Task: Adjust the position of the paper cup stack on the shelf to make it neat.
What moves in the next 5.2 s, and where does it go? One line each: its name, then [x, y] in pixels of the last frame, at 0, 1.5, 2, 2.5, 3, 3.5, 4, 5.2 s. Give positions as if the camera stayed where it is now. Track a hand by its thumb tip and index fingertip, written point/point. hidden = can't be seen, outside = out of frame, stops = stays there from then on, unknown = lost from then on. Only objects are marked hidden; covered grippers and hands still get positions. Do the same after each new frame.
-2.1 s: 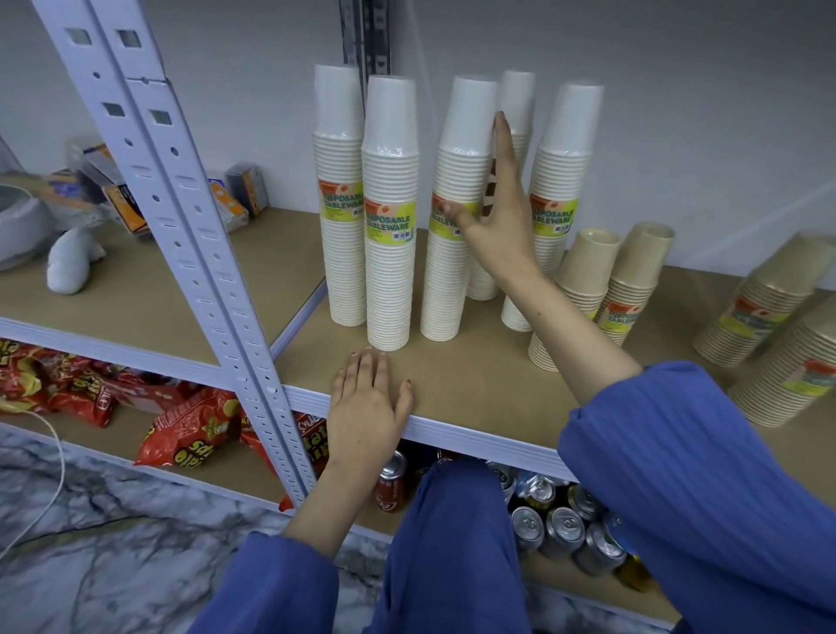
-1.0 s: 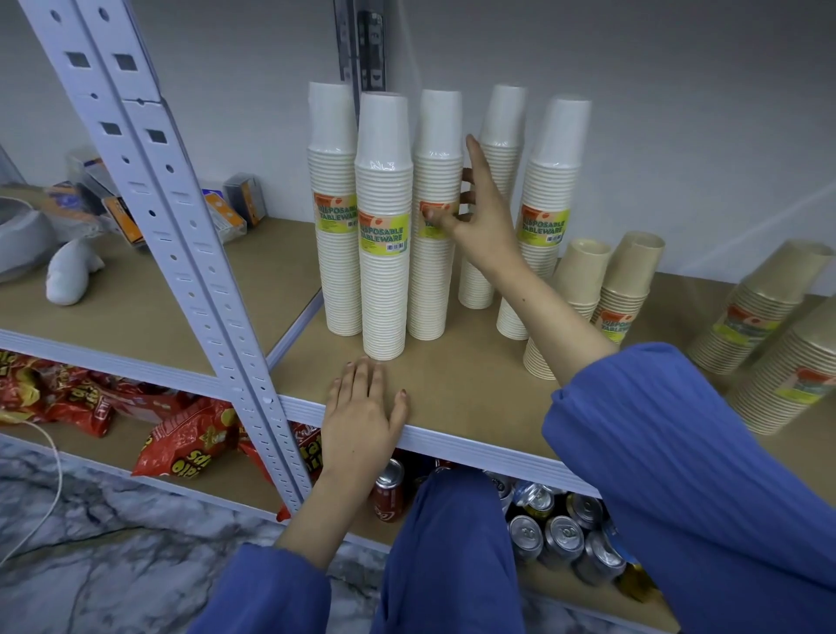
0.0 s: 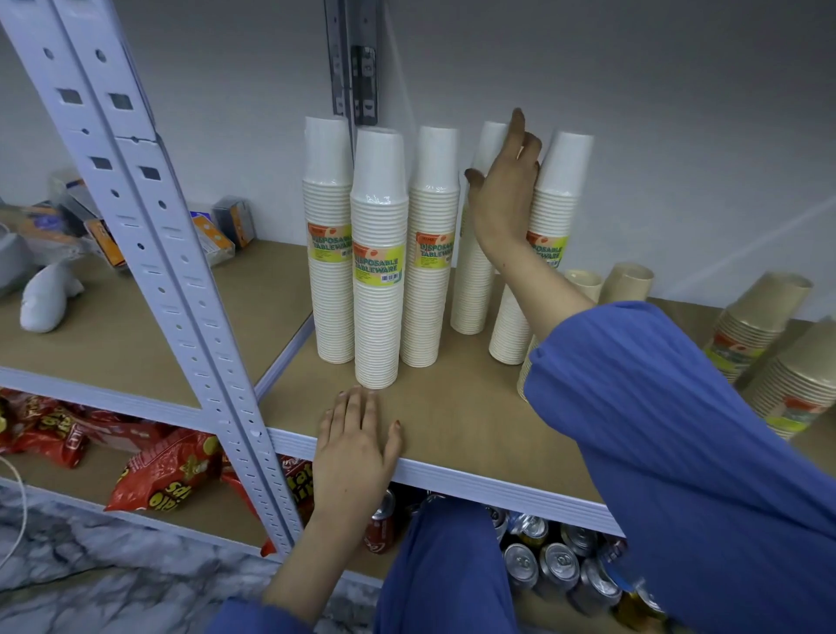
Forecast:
short brown paper cup stack: [570, 301] [570, 301] [570, 301] [570, 301] [570, 301] [570, 301] [570, 301] [604, 295]
short brown paper cup stack: [624, 288] [624, 288] [624, 288] [624, 288] [624, 288] [624, 288] [624, 288] [650, 300]
left hand: [395, 423]/[367, 395] [395, 423]/[368, 389] [395, 423]/[367, 392] [397, 423]/[368, 399] [398, 422]/[367, 395] [503, 430]/[488, 373] [567, 400]/[564, 332] [585, 344]/[584, 279]
right hand: [474, 166]/[524, 108] [485, 155]/[489, 113] [479, 157]/[485, 109] [475, 145]/[489, 84] [554, 153]/[585, 92] [628, 349]/[674, 295] [599, 385]/[666, 317] [623, 343]/[682, 288]

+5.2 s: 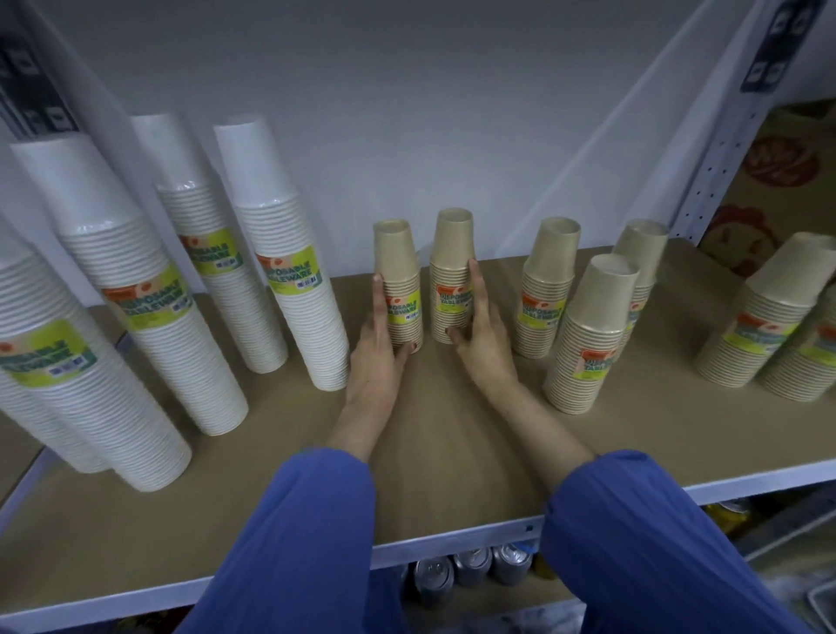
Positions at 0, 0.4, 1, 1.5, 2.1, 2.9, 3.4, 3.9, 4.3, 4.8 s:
short brown paper cup stack: [400, 289] [402, 279] [409, 259] [409, 248] stops
short brown paper cup stack: [452, 278] [449, 270] [449, 255] [453, 244] stops
short brown paper cup stack: [545, 290] [545, 290] [545, 290] [545, 290] [545, 290] [554, 293] [429, 290] [422, 291] stops
short brown paper cup stack: [590, 336] [590, 336] [590, 336] [590, 336] [590, 336] [587, 328] [488, 283] [465, 284] stops
left hand: [412, 340]/[377, 276] [407, 337]/[379, 272] [414, 316]/[378, 257] [415, 323]/[375, 268] [526, 345]/[509, 271] [544, 324]/[516, 246] [440, 324]/[398, 247] [435, 325]/[394, 250] [436, 340]/[403, 268] [432, 339]/[401, 269]
right hand: [449, 326]/[477, 258] [447, 328]/[477, 257] [445, 311]/[475, 246] [446, 321]/[479, 263] [567, 393]/[583, 364] [560, 370]/[636, 291] [469, 326]/[523, 239] [450, 325]/[488, 240] [457, 336]/[491, 262] [456, 336]/[487, 261]

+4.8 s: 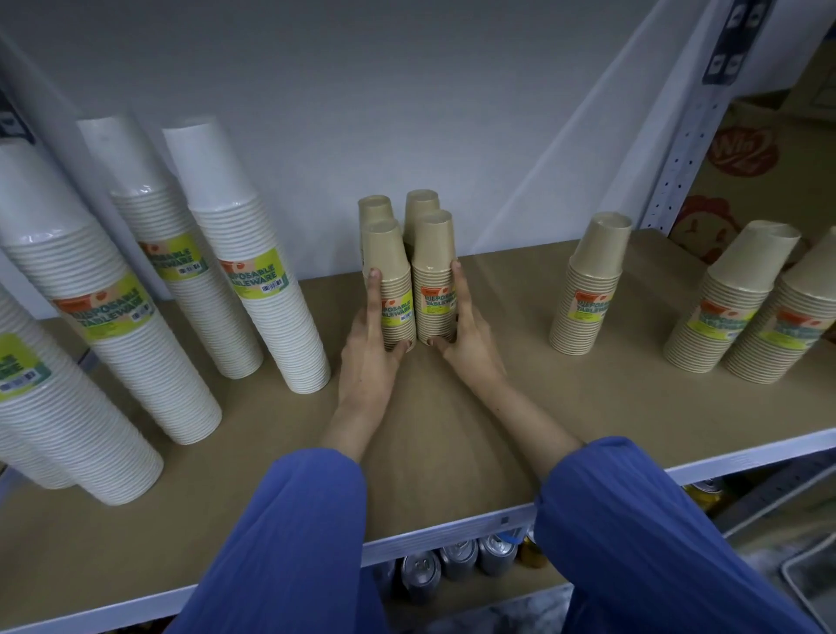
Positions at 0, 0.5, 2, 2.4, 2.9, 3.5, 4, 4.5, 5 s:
short brown paper cup stack: [435, 278] [433, 277] [432, 262] stops
short brown paper cup stack: [589, 285] [589, 285] [601, 288] [525, 306] [405, 315] [393, 325] [398, 317] stops
short brown paper cup stack: [729, 298] [729, 298] [718, 295] [605, 306] [470, 311] [445, 311] [445, 307] [452, 303] [452, 303]
left hand: [407, 337]/[371, 269] [411, 347]/[363, 277] [608, 305]/[590, 221] [536, 323]/[514, 234] [427, 329]/[380, 252] [414, 347]/[360, 276] [410, 368]/[370, 295] [406, 366]/[362, 291] [579, 396]/[582, 369]
right hand: [431, 334]/[457, 258] [429, 335]/[469, 257] [696, 302]/[781, 230] [579, 317]/[651, 239] [453, 326]/[500, 242] [426, 348]/[469, 268] [439, 360]/[469, 282] [436, 365]/[489, 283] [643, 382]/[656, 351]

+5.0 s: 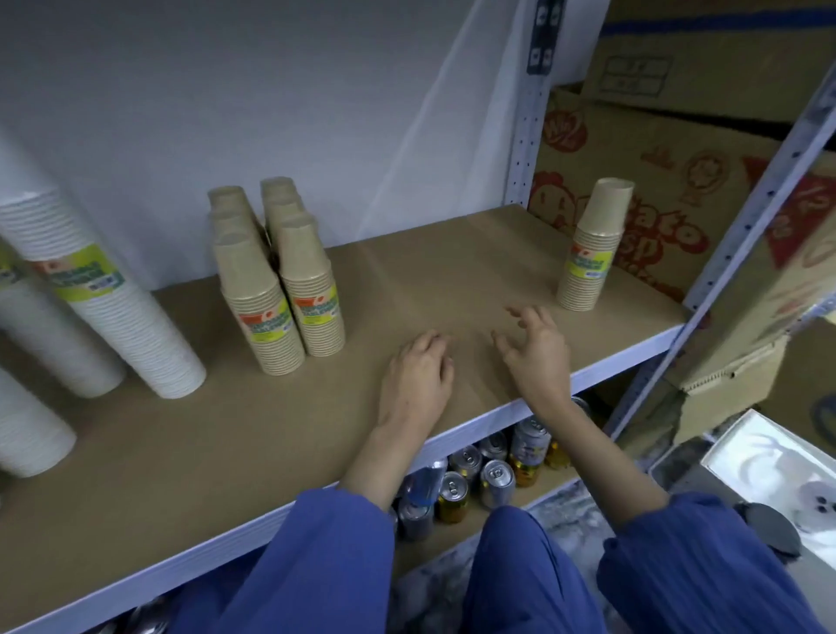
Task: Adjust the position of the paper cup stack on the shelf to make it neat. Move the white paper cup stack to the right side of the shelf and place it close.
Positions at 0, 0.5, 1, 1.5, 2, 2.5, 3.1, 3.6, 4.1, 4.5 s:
short brown paper cup stack: [593, 246] [593, 246] [594, 243] [511, 267] [337, 314] [300, 320] stops
left hand: [444, 351]/[447, 328] [480, 352]/[472, 331] [480, 354]/[473, 330] [449, 385]/[435, 347] [316, 420]/[293, 382] [292, 426]/[267, 389] [291, 426]/[266, 389] [257, 433]/[236, 394] [97, 466]/outside [64, 434]/outside
right hand: [497, 332]/[505, 303] [570, 292]/[639, 239] [576, 269]/[622, 209] [488, 302]/[539, 229] [326, 359]/[357, 269] [294, 363]/[312, 278] [298, 378]/[312, 295] [296, 386]/[321, 303] [151, 416]/[172, 319] [133, 369]/[134, 279]

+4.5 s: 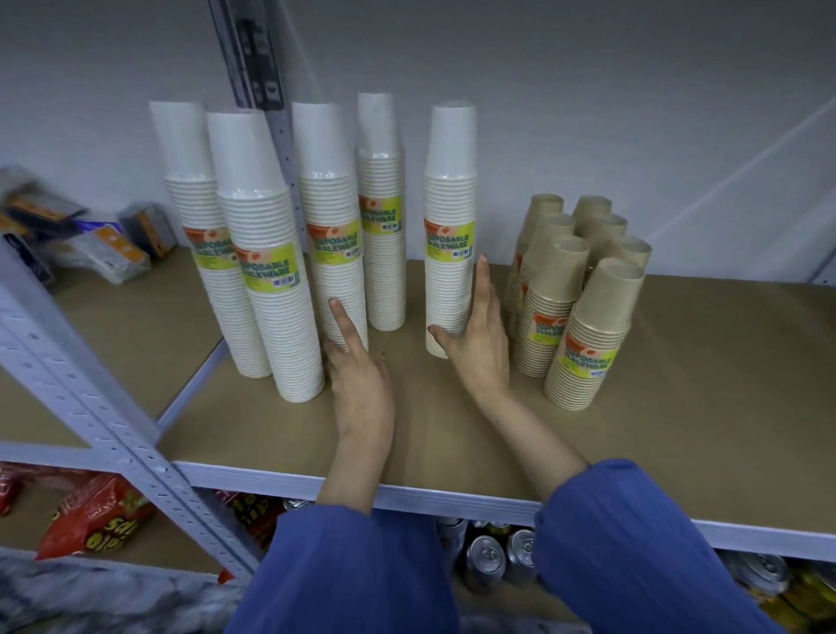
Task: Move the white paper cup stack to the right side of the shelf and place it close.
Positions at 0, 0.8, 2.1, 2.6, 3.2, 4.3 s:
tall white paper cup stack: [333, 238] [340, 236] [547, 306] [806, 280] [748, 238] [707, 225]
tall white paper cup stack: [449, 237] [457, 242] [702, 331] outside [811, 250] [749, 231]
left hand: [374, 352]/[324, 301] [372, 343]/[329, 287] [531, 493]/[516, 391] [715, 459]/[704, 366] [692, 360]/[702, 288] [661, 333]/[665, 268]
right hand: [431, 323]/[475, 255] [440, 329]/[484, 261] [568, 457]/[712, 386] [743, 445]/outside [733, 338]/outside [698, 328]/[772, 267]

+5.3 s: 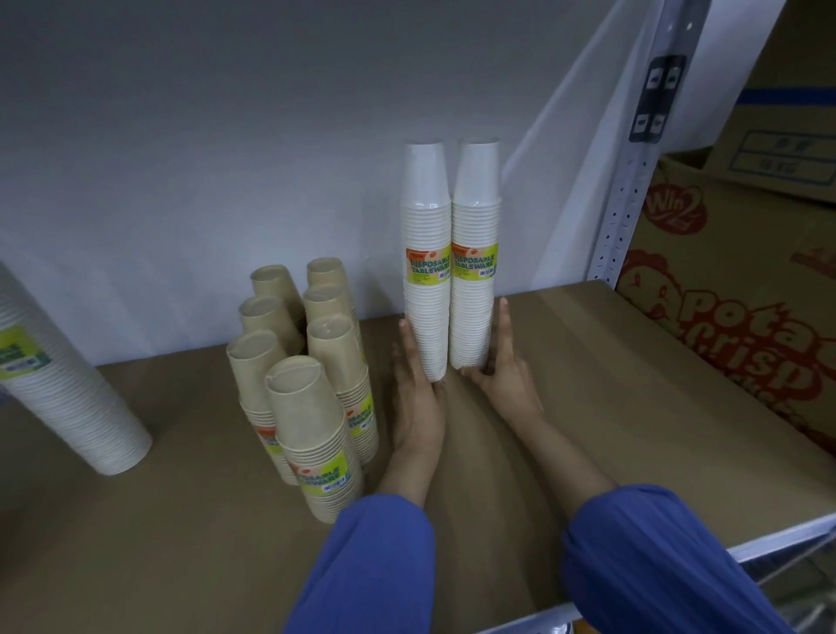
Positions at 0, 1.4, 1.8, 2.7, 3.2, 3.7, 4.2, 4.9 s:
tall white paper cup stack: [26, 359] [26, 359] [17, 348] [153, 555] [560, 383] [519, 307] [513, 297] [497, 284]
tall white paper cup stack: outside outside outside hidden [426, 446] [447, 312] [437, 318] [448, 301]
left hand: [441, 371]/[401, 318] outside outside outside [476, 523]/[342, 455] [462, 389]/[404, 319] [459, 398]/[412, 336] [456, 416]/[422, 353]
right hand: [459, 362]/[503, 296] [39, 536]/[54, 440] [5, 414]/[13, 290] [156, 621]/[114, 552] [498, 430]/[646, 313] [489, 350]/[561, 242] [480, 371]/[546, 288] [470, 393]/[521, 322]

